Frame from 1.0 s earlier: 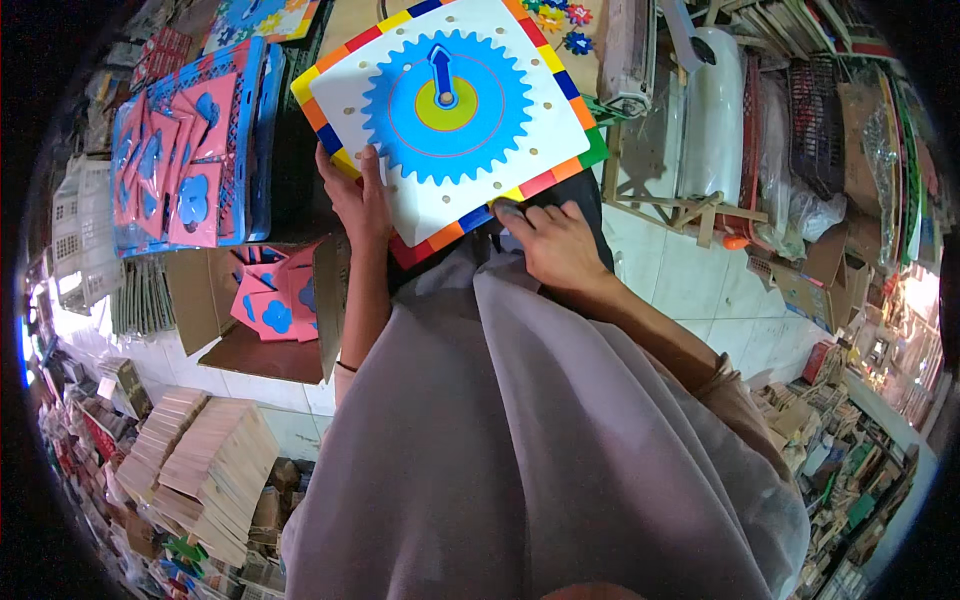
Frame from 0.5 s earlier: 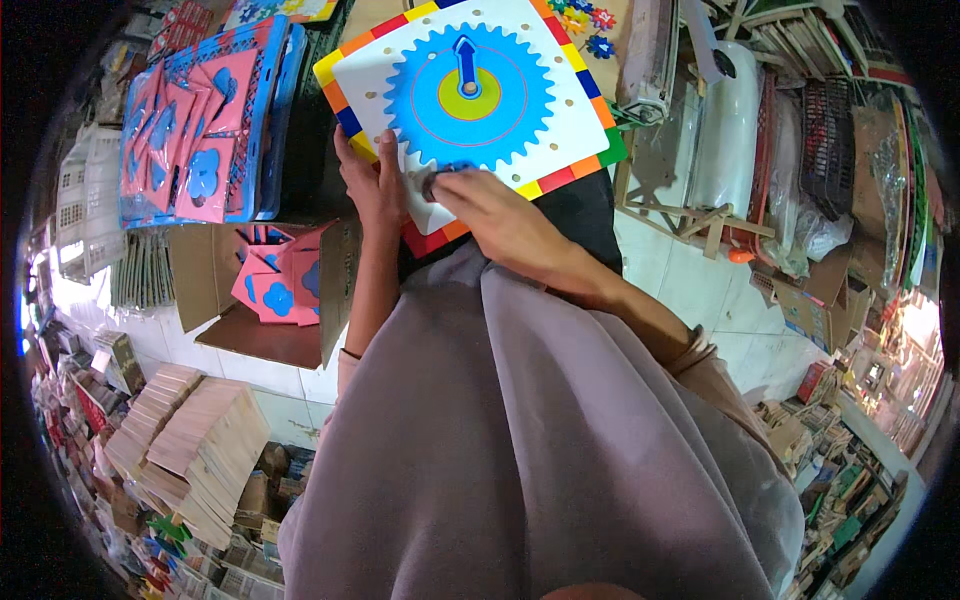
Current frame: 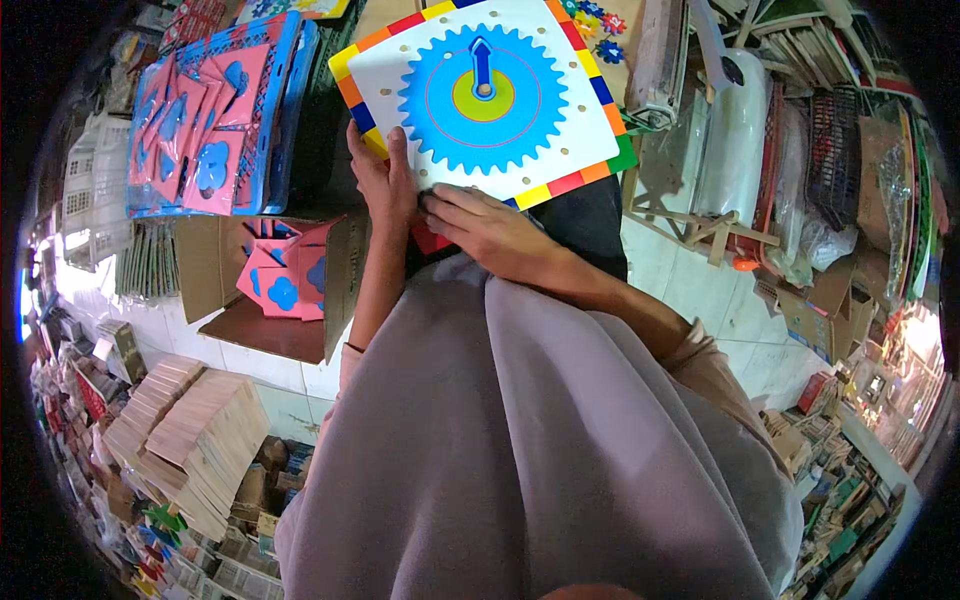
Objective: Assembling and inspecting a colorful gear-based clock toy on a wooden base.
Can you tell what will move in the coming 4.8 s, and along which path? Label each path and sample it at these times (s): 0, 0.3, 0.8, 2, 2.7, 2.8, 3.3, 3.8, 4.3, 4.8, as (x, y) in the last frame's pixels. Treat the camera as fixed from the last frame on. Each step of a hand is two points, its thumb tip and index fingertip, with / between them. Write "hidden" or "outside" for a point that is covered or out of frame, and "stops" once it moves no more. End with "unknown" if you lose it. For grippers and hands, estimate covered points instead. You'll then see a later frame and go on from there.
gear clock board with multicolored border: (483, 109) (481, 108) (478, 111) (469, 111) (478, 160) (478, 158) (483, 157) (481, 158) (483, 157) (491, 159)
small dark wiping cloth: (427, 199) (473, 194) (550, 160) (558, 52) (590, 126) (587, 108) (588, 117) (592, 128) (558, 73) (541, 74)
left hand: (396, 131)/(357, 121) (395, 133)/(350, 122) (393, 131)/(356, 119) (381, 138)/(348, 124) (375, 164)/(357, 148) (376, 162)/(358, 145) (382, 160)/(365, 142) (380, 161)/(363, 144) (385, 159)/(362, 140) (392, 159)/(367, 142)
right hand: (460, 234)/(432, 214) (502, 231)/(476, 209) (562, 197)/(545, 181) (575, 57)/(563, 48) (599, 148)/(588, 136) (598, 128)/(582, 114) (600, 136)/(588, 123) (604, 141)/(595, 131) (573, 85)/(565, 79) (550, 73)/(542, 56)

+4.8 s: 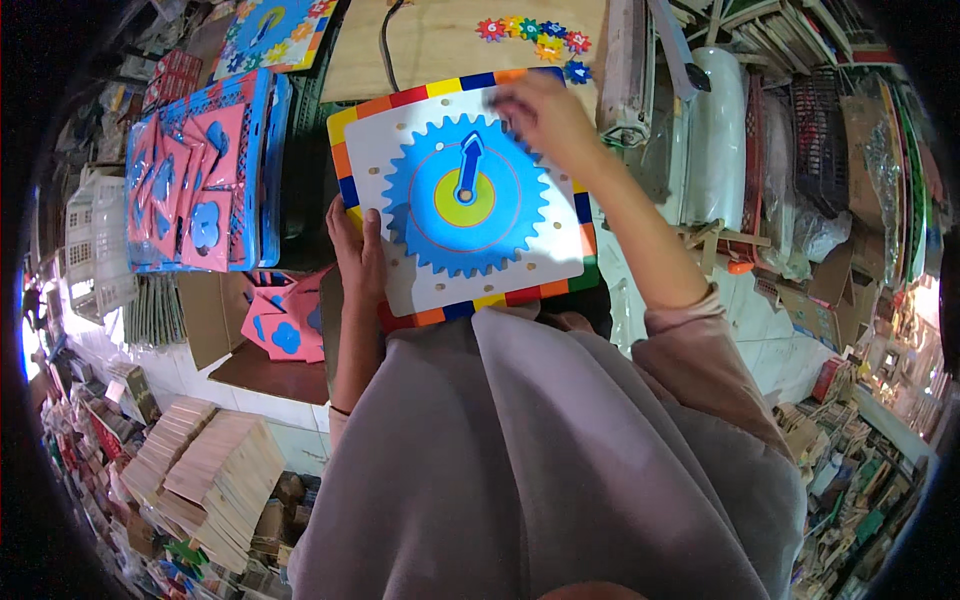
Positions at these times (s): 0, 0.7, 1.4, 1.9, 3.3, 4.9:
gear clock board with multicolored border: (465, 199) (466, 198) (467, 199) (467, 196) (472, 193) (460, 175)
small dark wiping cloth: (502, 109) (478, 126) (475, 261) (461, 112) (534, 176) (522, 234)
left hand: (369, 211)/(346, 194) (375, 205)/(352, 188) (374, 208)/(352, 191) (376, 207)/(352, 190) (357, 212)/(358, 187) (343, 190)/(341, 179)
right hand: (511, 108)/(501, 91) (496, 139)/(480, 123) (498, 269)/(477, 262) (470, 113)/(459, 108) (554, 215)/(542, 207) (542, 225)/(514, 221)

